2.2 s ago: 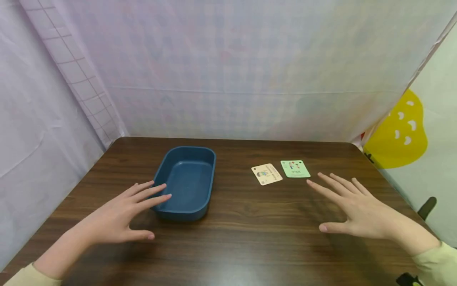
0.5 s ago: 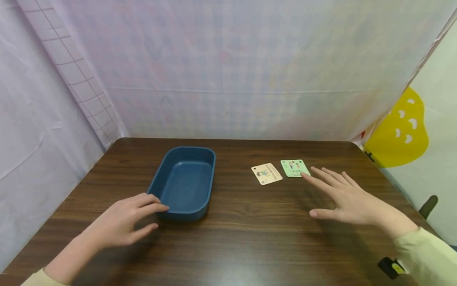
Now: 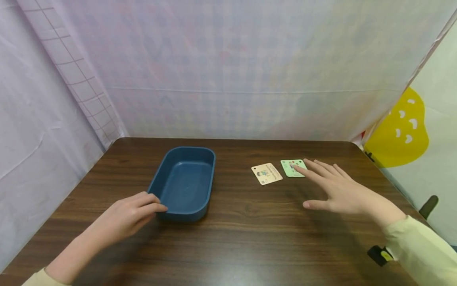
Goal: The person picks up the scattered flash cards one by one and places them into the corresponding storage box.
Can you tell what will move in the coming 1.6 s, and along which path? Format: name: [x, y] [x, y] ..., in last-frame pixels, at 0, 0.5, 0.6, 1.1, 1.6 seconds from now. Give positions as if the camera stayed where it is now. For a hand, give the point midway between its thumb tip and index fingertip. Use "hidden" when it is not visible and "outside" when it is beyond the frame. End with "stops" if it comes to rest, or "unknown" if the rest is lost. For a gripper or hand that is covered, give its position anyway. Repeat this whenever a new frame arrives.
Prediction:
right hand: [303, 184] [299, 171] [298, 171] [296, 164] unknown

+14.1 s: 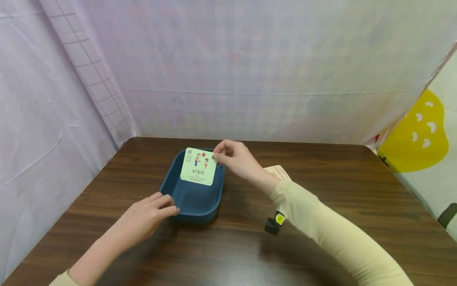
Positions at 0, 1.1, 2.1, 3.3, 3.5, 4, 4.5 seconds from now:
light green flash card: [199, 166] [197, 204] stops
right hand: [221, 154] [214, 162] [224, 154] [251, 146] [253, 145] [260, 147] [268, 150]

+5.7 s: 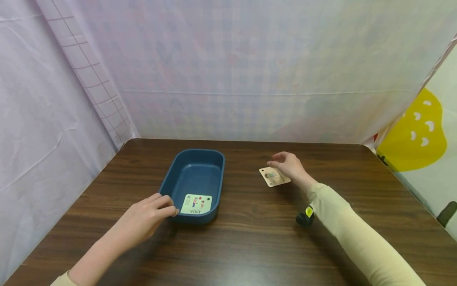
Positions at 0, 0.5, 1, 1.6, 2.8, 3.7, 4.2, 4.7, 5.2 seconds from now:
beige flash card: [275, 176] [275, 176] [275, 176] [274, 176] [273, 176] [273, 177] [272, 178] [268, 183] [267, 184]
right hand: [276, 160] [278, 162] [279, 166] [278, 168] [276, 168] [276, 169] [277, 169] [275, 170] [271, 167]

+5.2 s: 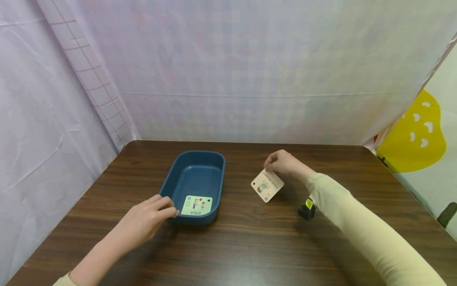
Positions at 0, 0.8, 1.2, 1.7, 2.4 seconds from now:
beige flash card: [267, 185] [265, 181] [263, 179] [263, 177] [264, 174]
right hand: [271, 168] [273, 162] [273, 162] [274, 161] [275, 158]

